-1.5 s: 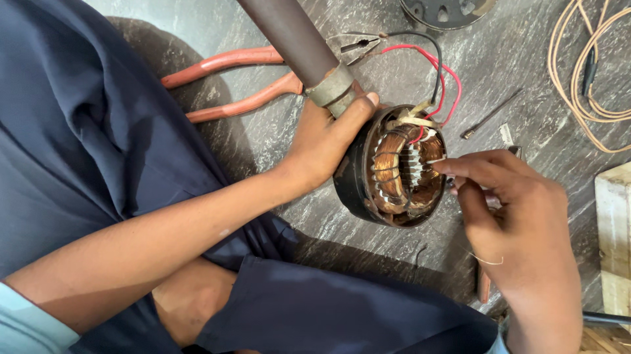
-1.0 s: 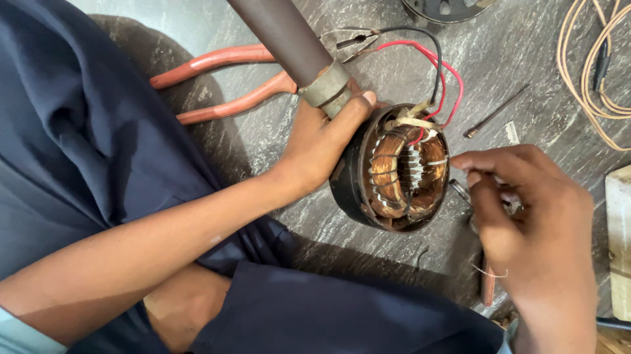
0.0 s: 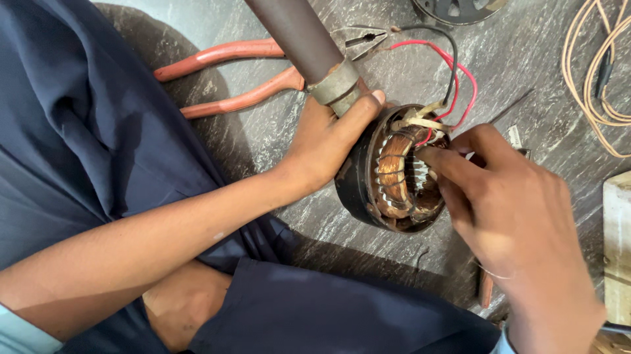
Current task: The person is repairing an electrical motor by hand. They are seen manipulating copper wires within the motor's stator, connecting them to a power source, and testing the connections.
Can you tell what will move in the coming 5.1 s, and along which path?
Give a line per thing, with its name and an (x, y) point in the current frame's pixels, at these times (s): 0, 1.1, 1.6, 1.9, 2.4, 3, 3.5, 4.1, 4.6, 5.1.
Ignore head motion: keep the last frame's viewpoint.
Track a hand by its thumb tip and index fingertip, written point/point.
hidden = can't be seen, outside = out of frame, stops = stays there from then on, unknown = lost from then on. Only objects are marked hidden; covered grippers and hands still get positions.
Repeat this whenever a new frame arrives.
right hand: (446, 182)/(431, 155) (461, 166)/(460, 154) (425, 162)/(463, 148) (441, 164)/(455, 151) (470, 175)/(464, 154) (449, 173)/(456, 164) (469, 198)/(452, 175) (477, 193)/(453, 162) (486, 204)/(452, 174) (453, 173)/(467, 167)

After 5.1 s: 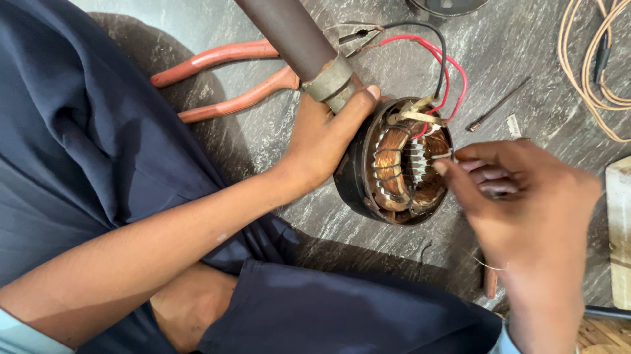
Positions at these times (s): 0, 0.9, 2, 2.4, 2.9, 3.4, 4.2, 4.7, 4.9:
left hand: (373, 93)/(364, 103) (371, 92)/(361, 102) (368, 93)/(361, 106) (366, 92)/(361, 106) (366, 91)/(361, 103) (363, 86)/(354, 92) stops
right hand: (450, 164)/(464, 158) (434, 162)/(449, 166) (450, 165)/(452, 159) (424, 166)/(442, 161) (435, 169)/(449, 163) (435, 166)/(443, 158) (434, 170)/(445, 163) (452, 174)/(457, 165) (478, 165)/(475, 161)

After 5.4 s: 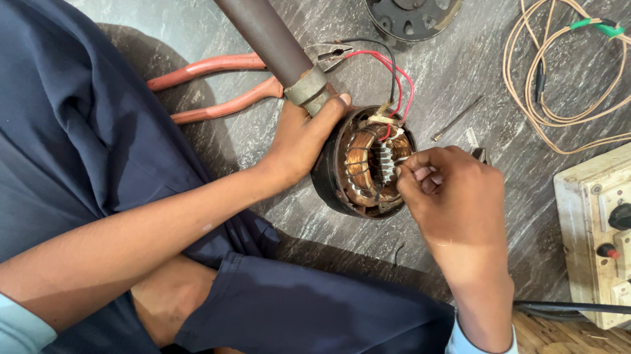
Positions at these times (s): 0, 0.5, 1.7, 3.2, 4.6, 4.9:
fan motor stator on metal pole: (366, 161) (367, 161) (367, 158) (365, 149) (395, 148) (395, 148)
beige test lead wires with green tape: (570, 75) (570, 75) (570, 75) (570, 75) (570, 75) (605, 32)
left hand: (344, 99)/(338, 104) (344, 100)/(340, 108) (343, 96)/(337, 107) (331, 92)/(324, 66) (169, 1)/outside (188, 20)/(177, 4)
right hand: (404, 175)/(411, 168) (421, 166)/(418, 158) (427, 158)/(443, 134) (423, 134)/(400, 138) outside outside

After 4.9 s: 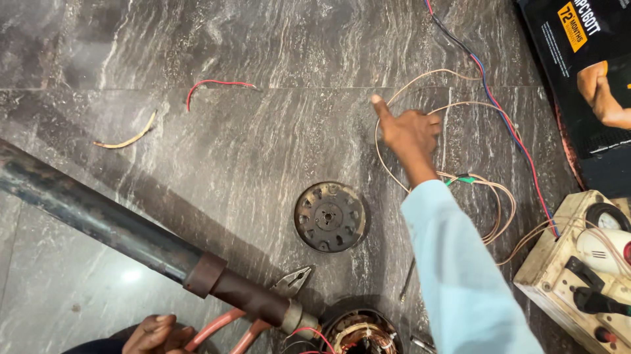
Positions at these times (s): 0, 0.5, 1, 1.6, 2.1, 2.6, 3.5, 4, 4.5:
beige test lead wires with green tape: (454, 167) (441, 170) (465, 285) (485, 311) (465, 333) (447, 332) (433, 326) (442, 342) (433, 335)
left hand: (168, 328)/(159, 316) (209, 318)/(200, 297) (493, 342)/(490, 300) outside outside outside outside outside outside
right hand: (375, 104)/(409, 128) (370, 149)/(384, 147) outside outside outside outside outside/(577, 340) outside outside

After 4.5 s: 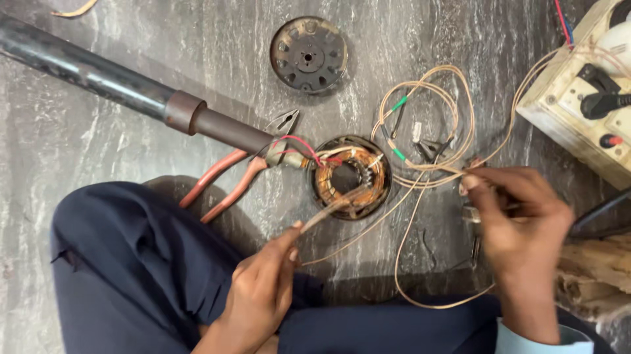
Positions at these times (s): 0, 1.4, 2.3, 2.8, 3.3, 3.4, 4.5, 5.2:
beige test lead wires with green tape: (422, 162) (420, 183) (420, 170) (420, 167) (418, 167) (417, 169) (423, 187) (420, 172)
left hand: (294, 250)/(298, 229) (305, 219)/(300, 222) (306, 214)/(299, 218) (308, 213)/(301, 221) (304, 212)/(297, 216) (306, 212)/(297, 216) (207, 145)/(203, 131) (255, 161)/(259, 140)
right hand: (471, 183)/(475, 170) (452, 189)/(456, 181) (429, 179)/(434, 173) (423, 178)/(427, 172) (425, 178)/(429, 171) (425, 178)/(429, 172) (436, 178)/(435, 170) (431, 177)/(432, 172)

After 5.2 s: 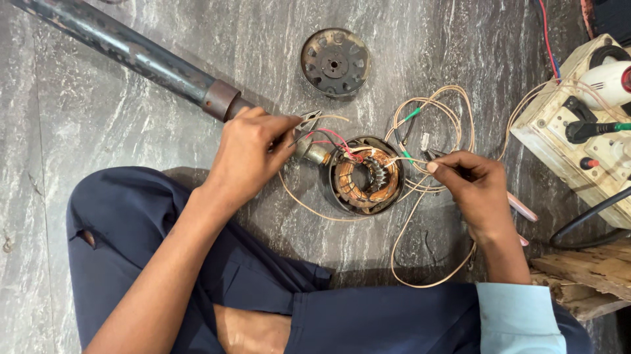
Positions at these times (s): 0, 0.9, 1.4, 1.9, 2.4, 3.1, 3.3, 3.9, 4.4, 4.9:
left hand: (292, 138)/(297, 120) (296, 147)/(302, 130) (299, 148)/(304, 135) (302, 150)/(305, 136) (268, 120)/(274, 120) (368, 185)/(373, 191) (361, 183)/(361, 188) (341, 196)/(349, 201) (345, 201)/(368, 199) (367, 183)/(385, 187)
right hand: (432, 168)/(432, 165) (429, 170)/(430, 165) (429, 168)/(429, 165) (431, 168)/(430, 164) (434, 168)/(434, 163) (435, 165)/(435, 161) (437, 167)/(437, 162) (446, 163)/(445, 162) (443, 163)/(444, 162) (441, 167)/(442, 165)

